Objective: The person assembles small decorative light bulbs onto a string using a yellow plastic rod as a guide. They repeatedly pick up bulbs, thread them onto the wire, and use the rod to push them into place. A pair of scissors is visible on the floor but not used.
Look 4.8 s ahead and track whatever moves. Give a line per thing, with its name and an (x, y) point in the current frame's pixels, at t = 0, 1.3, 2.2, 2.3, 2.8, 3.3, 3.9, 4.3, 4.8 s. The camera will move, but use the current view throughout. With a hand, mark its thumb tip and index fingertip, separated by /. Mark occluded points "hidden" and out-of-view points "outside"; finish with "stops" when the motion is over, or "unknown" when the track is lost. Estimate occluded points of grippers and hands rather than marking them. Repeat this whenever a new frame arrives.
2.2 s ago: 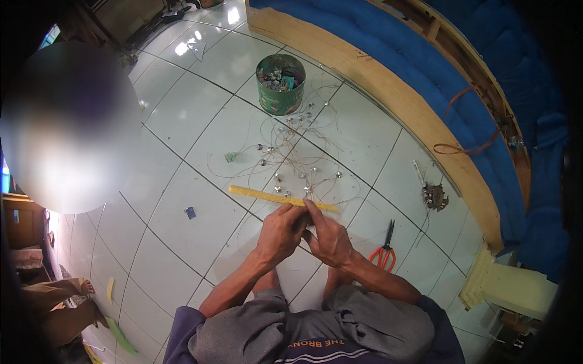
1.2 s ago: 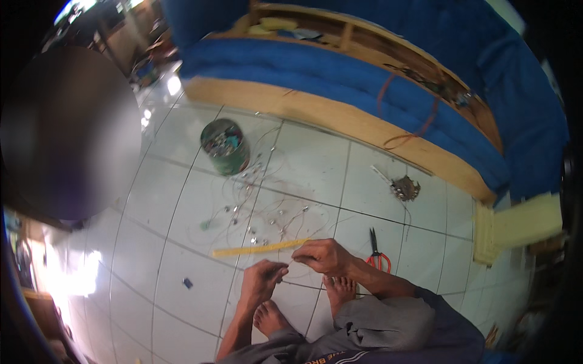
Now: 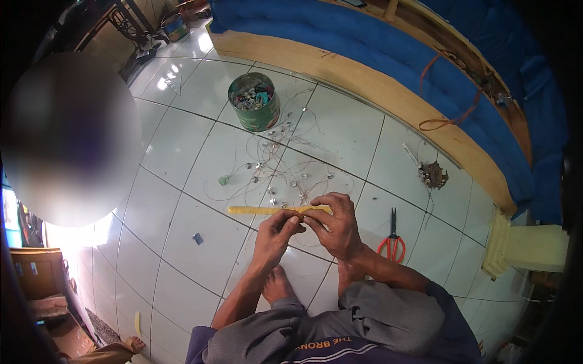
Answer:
small shiny crystal bulb: (299, 218) (299, 229) (277, 227) (280, 229) (231, 159) (238, 148) stops
thin brown string: (302, 221) (302, 230) (288, 222) (296, 226) (246, 172) hidden hidden hidden hidden
thin brown string: hidden hidden hidden hidden hidden hidden (307, 213) (312, 220) (352, 208)
left hand: (296, 218)/(299, 217) (299, 223)/(301, 223) (282, 221)/(280, 219) (284, 227)/(284, 225) (251, 184)/(245, 177) (255, 200)/(250, 198) (301, 231)/(303, 209) (266, 236)/(270, 232) (265, 237)/(265, 239)
right hand: (308, 221)/(309, 214) (307, 229)/(307, 222) (299, 230)/(295, 216) (304, 229)/(304, 221) (334, 227)/(335, 223) (419, 198)/(426, 193) (318, 224)/(317, 218) (353, 216)/(351, 208) (420, 177)/(433, 163)

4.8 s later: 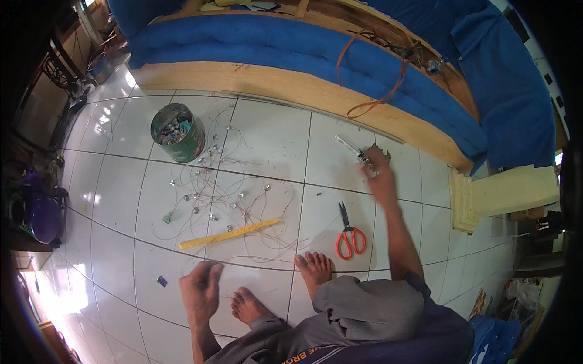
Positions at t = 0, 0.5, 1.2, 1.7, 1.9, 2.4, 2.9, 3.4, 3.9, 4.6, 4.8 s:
thin brown string: (291, 217) (253, 264) (260, 232) (259, 234) (229, 237) (262, 251) (294, 234) (315, 242) (317, 225) (280, 220) (269, 218)
left hand: (216, 267)/(217, 269) (240, 274)/(238, 273) (204, 275)/(206, 278) (237, 245)/(209, 222) (189, 249)/(175, 233) (263, 261)/(261, 255) (255, 278)/(252, 277) (243, 306)/(241, 309) (252, 297)/(253, 297) (197, 305)/(197, 310) (220, 249)/(214, 229)
right hand: (358, 166)/(368, 148) (266, 260)/(263, 257) (319, 184)/(322, 188) (269, 228)/(275, 223) (269, 224)/(276, 216) (266, 249)/(270, 246) (365, 141)/(361, 152) (417, 114)/(409, 123) (418, 101)/(409, 115) (427, 103)/(426, 118) (301, 147)/(288, 140)

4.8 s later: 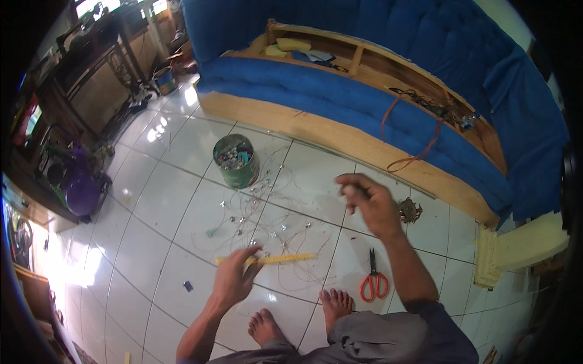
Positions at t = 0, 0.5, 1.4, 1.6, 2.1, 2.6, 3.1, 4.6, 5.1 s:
thin brown string: (312, 245) (289, 237) (282, 249) (280, 246) (279, 244) (278, 247) (277, 248) (279, 256) (278, 247)
left hand: (259, 266)/(258, 248) (286, 235)/(286, 232) (258, 238)/(259, 226) (259, 238)/(263, 229) (264, 242)/(264, 230) (257, 243)/(261, 234) (265, 248)/(258, 222) (275, 256)/(269, 225) (274, 251)/(281, 241)
right hand: (347, 191)/(337, 183) (296, 236)/(293, 236) (288, 252)/(292, 248) (284, 251)/(288, 246) (284, 250)/(288, 246) (284, 252)/(288, 248) (284, 252)/(289, 248) (282, 257)/(275, 247) (283, 247)/(279, 245)

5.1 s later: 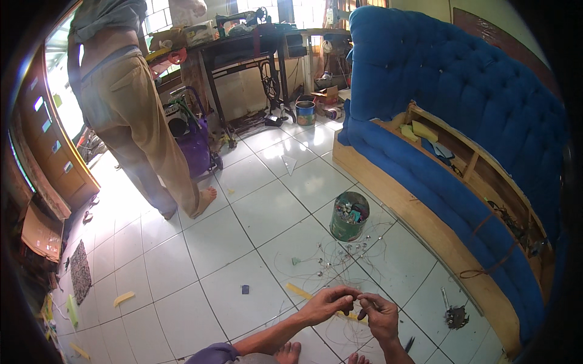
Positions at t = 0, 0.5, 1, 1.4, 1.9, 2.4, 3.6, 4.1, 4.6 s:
small shiny crystal bulb: hidden hidden hidden hidden hidden (328, 284) hidden hidden (347, 300)
thin brown string: (357, 298) (356, 305) (353, 309) (365, 289) (338, 293) (344, 303) hidden (357, 275) (355, 298)
left hand: (353, 300)/(360, 295) (349, 315)/(351, 310) (347, 305)/(342, 308) (305, 268)/(302, 280) (338, 292)/(334, 300) (332, 299)/(330, 298) (217, 229)/(223, 232) (340, 271)/(346, 272) (345, 300)/(345, 300)
right hand: (362, 300)/(359, 297) (359, 308)/(360, 304) (360, 315)/(363, 304) (418, 308)/(426, 289) (342, 306)/(342, 286) (356, 307)/(357, 305) (453, 337)/(464, 323) (371, 289)/(378, 270) (365, 295)/(369, 294)

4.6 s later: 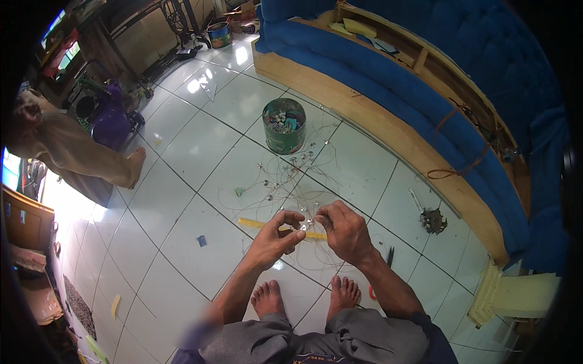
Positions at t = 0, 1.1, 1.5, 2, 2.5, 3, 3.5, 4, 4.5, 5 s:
small shiny crystal bulb: (303, 226) (309, 232) (311, 239) (306, 225) (306, 222) (315, 238) (316, 239) (309, 230) (307, 237) (304, 245)
thin brown string: (311, 221) (312, 235) (321, 237) (308, 232) (310, 229) (318, 239) (318, 240) (314, 236) (313, 241) (313, 245)
left hand: (300, 226)/(302, 225) (309, 235)/(312, 241) (310, 239)/(313, 242) (300, 224)/(304, 223) (294, 221)/(306, 222) (315, 239)/(319, 238) (315, 241)/(319, 238) (308, 233)/(311, 233) (309, 242)/(308, 244) (296, 247)/(293, 250)
right hand: (322, 217)/(325, 214) (313, 235)/(312, 228) (332, 230)/(329, 223) (314, 245)/(310, 237) (321, 238)/(316, 231) (322, 241)/(320, 235) (319, 241)/(316, 234) (317, 238)/(319, 235) (318, 236)/(319, 235) (301, 257)/(304, 242)

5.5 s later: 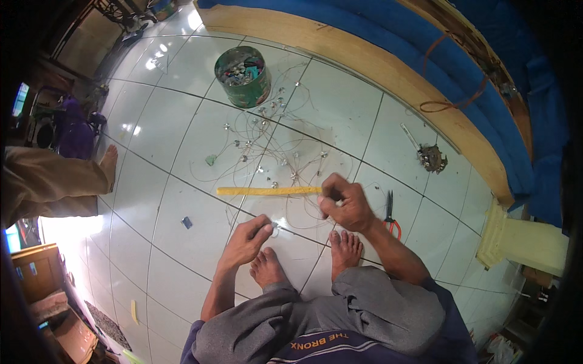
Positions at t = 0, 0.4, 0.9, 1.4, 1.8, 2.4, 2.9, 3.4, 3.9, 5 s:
small shiny crystal bulb: (274, 225) (278, 236) (307, 165) (327, 114) (270, 176) (284, 162) stops
small shiny crystal bulb: hidden hidden hidden hidden hidden (277, 221) hidden hidden hidden (271, 188)
thin brown string: (299, 211) (281, 241) (292, 216) (269, 176) hidden hidden hidden hidden hidden hidden
thin brown string: hidden hidden hidden hidden hidden hidden (309, 216) (309, 190) (289, 203) (293, 201)
left hand: (274, 228)/(271, 234) (281, 241)/(282, 247) (273, 232)/(273, 239) (215, 227)/(222, 233) (220, 213)/(208, 205) (271, 213)/(280, 217) (292, 208)/(305, 203) (175, 204)/(192, 200) (193, 239)/(190, 239) (266, 191)/(266, 182)
right hand: (313, 207)/(317, 200) (288, 249)/(282, 237) (312, 206)/(314, 196) (320, 118)/(322, 116) (277, 184)/(271, 180) (337, 196)/(335, 181) (326, 224)/(322, 217) (409, 182)/(405, 182) (390, 178)/(386, 175) (302, 204)/(300, 195)

